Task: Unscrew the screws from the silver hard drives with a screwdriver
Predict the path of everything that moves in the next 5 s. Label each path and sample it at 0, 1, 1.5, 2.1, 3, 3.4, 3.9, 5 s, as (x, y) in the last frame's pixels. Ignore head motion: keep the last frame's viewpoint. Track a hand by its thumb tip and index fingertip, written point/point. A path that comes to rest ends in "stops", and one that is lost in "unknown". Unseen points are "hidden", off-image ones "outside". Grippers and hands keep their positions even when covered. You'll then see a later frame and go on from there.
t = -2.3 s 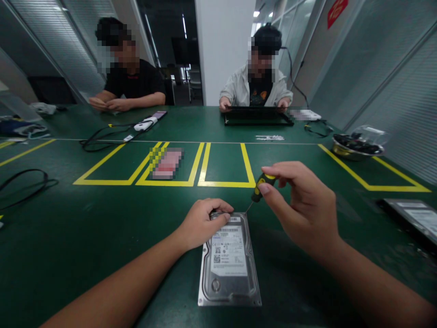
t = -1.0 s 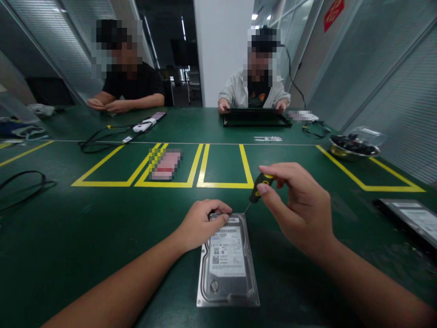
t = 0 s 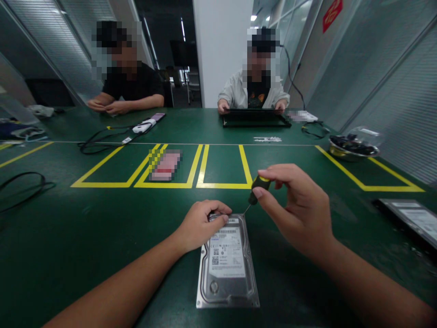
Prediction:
right hand: (259, 191)/(259, 176) (260, 189)/(257, 174) (260, 189)/(257, 172) (264, 187)/(260, 173) (264, 187)/(259, 172) (266, 186)/(259, 171) stops

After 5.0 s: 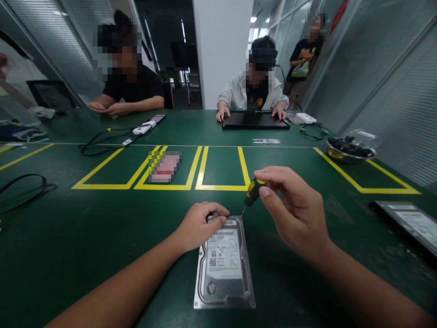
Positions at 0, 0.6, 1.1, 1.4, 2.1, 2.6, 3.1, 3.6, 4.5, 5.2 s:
right hand: (263, 190)/(255, 179) (257, 196)/(256, 185) (265, 190)/(254, 180) (260, 192)/(254, 184) (261, 194)/(253, 186) (262, 195)/(253, 185) (259, 198)/(255, 187) (260, 195)/(255, 184) stops

